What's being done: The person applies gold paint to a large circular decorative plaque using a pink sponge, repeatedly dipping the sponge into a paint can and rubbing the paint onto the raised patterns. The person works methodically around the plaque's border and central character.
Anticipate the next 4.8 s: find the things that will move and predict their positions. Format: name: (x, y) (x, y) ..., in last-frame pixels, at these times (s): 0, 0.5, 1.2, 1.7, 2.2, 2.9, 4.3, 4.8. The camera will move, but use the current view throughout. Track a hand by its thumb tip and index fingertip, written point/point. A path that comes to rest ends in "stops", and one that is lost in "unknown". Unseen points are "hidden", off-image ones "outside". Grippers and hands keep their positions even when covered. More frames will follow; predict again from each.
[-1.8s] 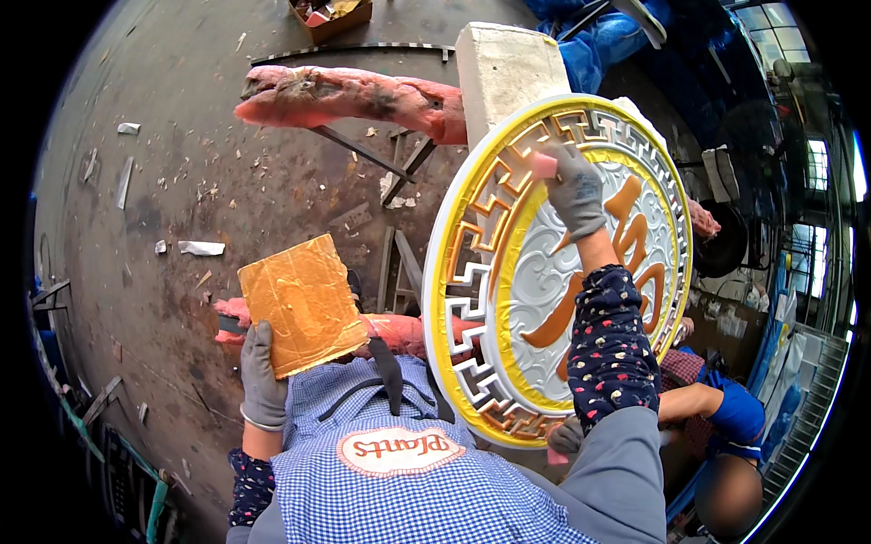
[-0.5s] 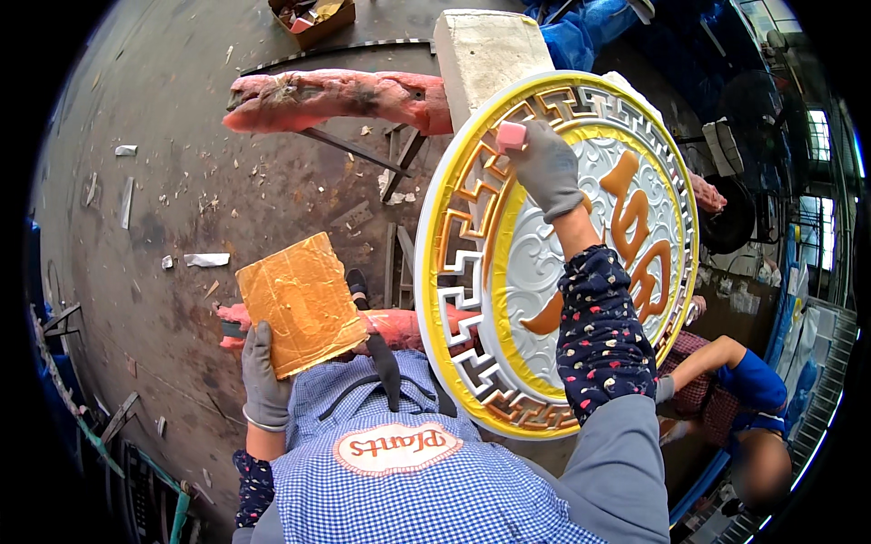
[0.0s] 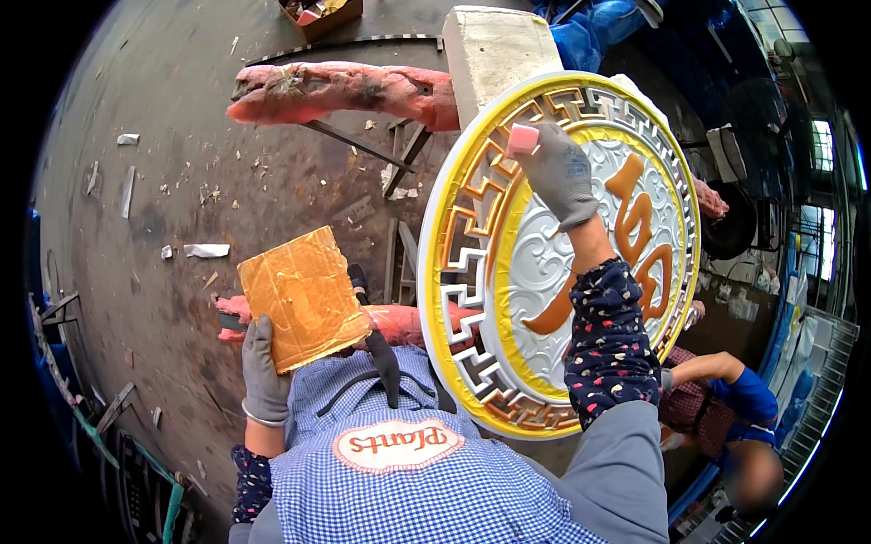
gold-painted cardboard square: (303, 298) (299, 300) (302, 299) (302, 303) (301, 306) (295, 312) (291, 317) (290, 320)
pink sponge: (523, 140) (497, 163) (509, 182) (498, 205) (511, 181) (469, 209) (478, 207) (478, 203)
left hand: (274, 328)/(274, 307) (258, 324)/(274, 308) (260, 322)/(272, 307) (259, 326)/(272, 310) (296, 351)/(272, 314) (257, 336)/(267, 321) (253, 342)/(264, 325) (251, 342)/(263, 324)
right hand: (513, 151)/(519, 134) (505, 169)/(506, 156) (507, 186)/(501, 171) (513, 198)/(499, 183) (509, 191)/(511, 176) (489, 213)/(491, 202) (480, 213)/(485, 197) (474, 224)/(484, 207)

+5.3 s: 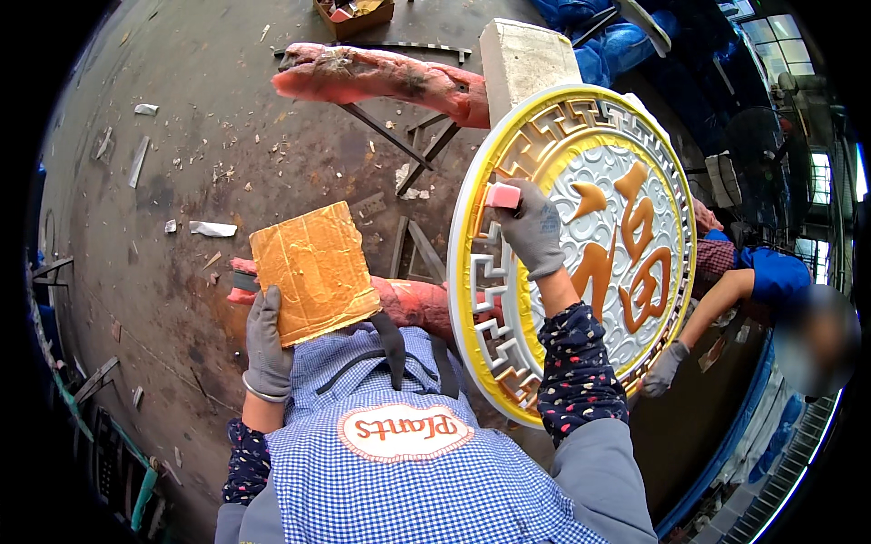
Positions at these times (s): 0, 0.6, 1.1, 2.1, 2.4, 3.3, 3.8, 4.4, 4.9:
gold-painted cardboard square: (314, 273) (316, 270) (318, 266) (326, 256) (329, 255) (329, 257) (333, 256) (329, 260) (335, 256)
pink sponge: (502, 196) (506, 197) (490, 219) (504, 237) (561, 239) (529, 219) (486, 229) (506, 203) (509, 212)
left hand: (287, 308)/(284, 280) (273, 290)/(285, 273) (275, 286)/(286, 270) (283, 273)/(291, 262) (285, 275)/(293, 262) (286, 280)/(292, 264) (285, 270)/(300, 264) (286, 276)/(297, 266) (285, 269)/(299, 263)
right hand: (498, 204)/(503, 190) (500, 207)/(504, 193) (491, 226)/(498, 213) (498, 248)/(508, 231) (545, 247)/(556, 235) (521, 229)/(529, 213) (495, 234)/(499, 221) (505, 219)/(513, 205) (512, 225)/(520, 212)

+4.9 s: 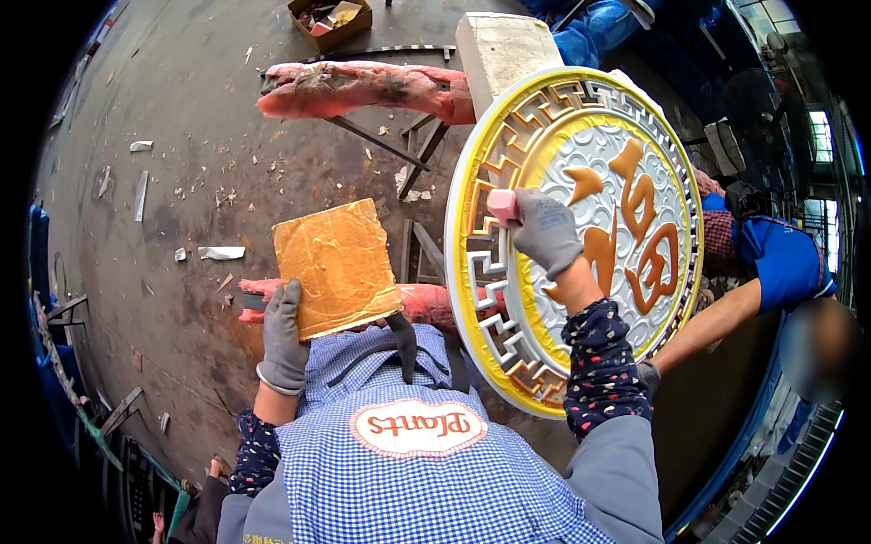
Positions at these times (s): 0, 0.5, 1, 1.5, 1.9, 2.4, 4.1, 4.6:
pink sponge: (502, 205) (510, 203) (486, 227) (496, 239) (502, 233) (473, 250) (482, 252) (512, 227)
right hand: (507, 218)/(513, 203) (510, 216)/(510, 204) (493, 232)/(492, 217) (496, 245)/(499, 227) (499, 240)/(504, 223) (483, 249)/(482, 231) (490, 250)/(484, 234) (510, 231)/(512, 216)

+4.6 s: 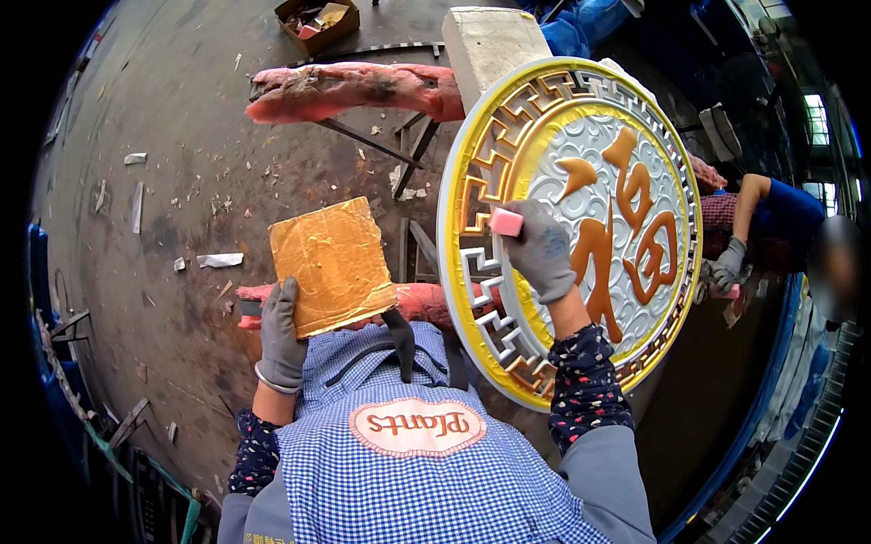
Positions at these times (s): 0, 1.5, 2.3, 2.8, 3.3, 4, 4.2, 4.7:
gold-painted cardboard square: (332, 267) (327, 267) (352, 263) (419, 276) (533, 426) (570, 479) (586, 458) (585, 410)
pink sponge: (505, 222) (489, 220) (417, 254) (443, 362) (495, 459) (545, 486) (567, 466) (573, 424)
left hand: (287, 285)/(300, 278) (284, 285)/(297, 280) (313, 277)/(325, 263) (378, 280)/(390, 278) (504, 439)/(507, 428) (567, 474)/(563, 474) (586, 453)/(581, 453) (585, 408)/(580, 404)
right hand: (503, 226)/(505, 211) (496, 231)/(501, 218) (407, 269)/(414, 243) (442, 366)/(461, 339) (495, 469)/(513, 460) (541, 515)/(562, 513) (567, 506)/(579, 502) (566, 431)/(565, 429)

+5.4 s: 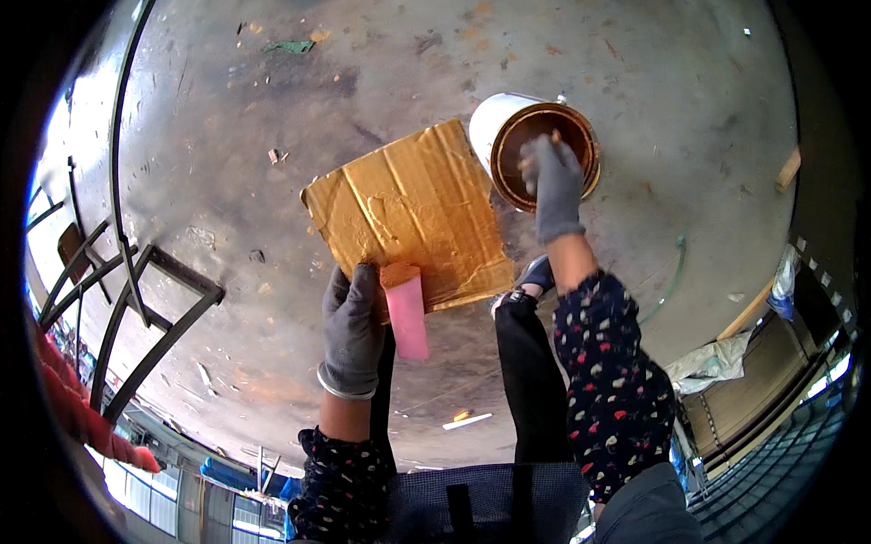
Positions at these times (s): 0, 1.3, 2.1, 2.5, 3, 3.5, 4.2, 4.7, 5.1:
gold-painted cardboard square: (408, 220) (419, 207) (489, 229) (497, 231) (493, 232) (452, 211) (454, 207) (487, 218) (490, 222)
pink sponge: (406, 313) (426, 292) (474, 311) (481, 312) (479, 313) (453, 299) (455, 294) (475, 300) (476, 305)
paint-coated bent stirring rod: (555, 140) (562, 198) (591, 357) (598, 352) (605, 342) (622, 238) (612, 240) (594, 362) (599, 363)
left hand: (362, 261)/(372, 244) (379, 250)/(386, 225) (438, 265)/(448, 238) (446, 266)/(455, 239) (443, 265)/(453, 238) (407, 254)/(415, 229) (410, 251)/(417, 226) (437, 253)/(446, 227) (438, 259)/(449, 233)
right hand: (541, 135)/(531, 145) (624, 208)/(606, 226) (712, 452)/(671, 451) (717, 438)/(708, 396) (724, 406)/(708, 381) (690, 278)/(677, 270) (669, 288)/(678, 275) (725, 410)/(697, 413) (725, 414)/(718, 379)

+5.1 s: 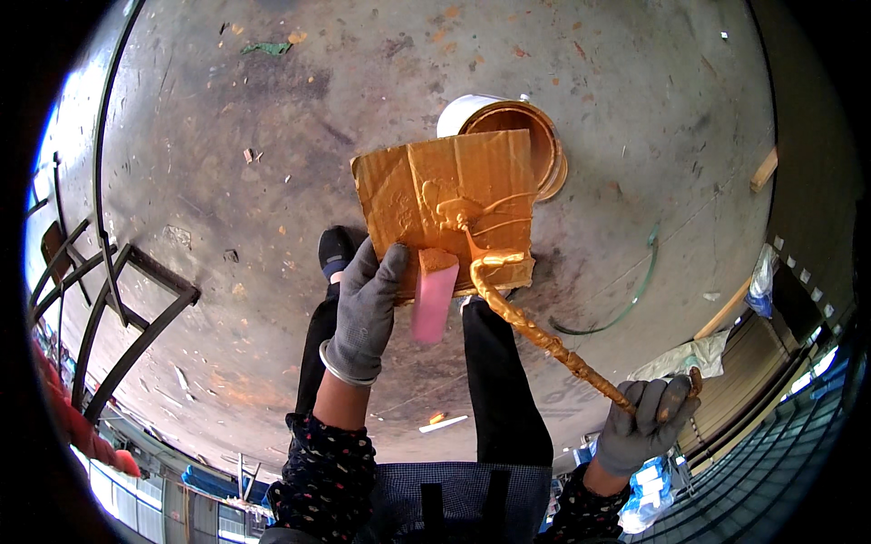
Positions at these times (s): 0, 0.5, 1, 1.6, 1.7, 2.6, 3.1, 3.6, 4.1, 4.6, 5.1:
paint-coated bent stirring rod: (562, 354) (566, 351) (578, 331) (562, 186) (557, 191) hidden hidden hidden hidden hidden hidden
right hand: (697, 402)/(687, 367) (692, 402)/(677, 376) (695, 388)/(673, 383) (580, 189)/(559, 191) (577, 196)/(565, 195) unknown

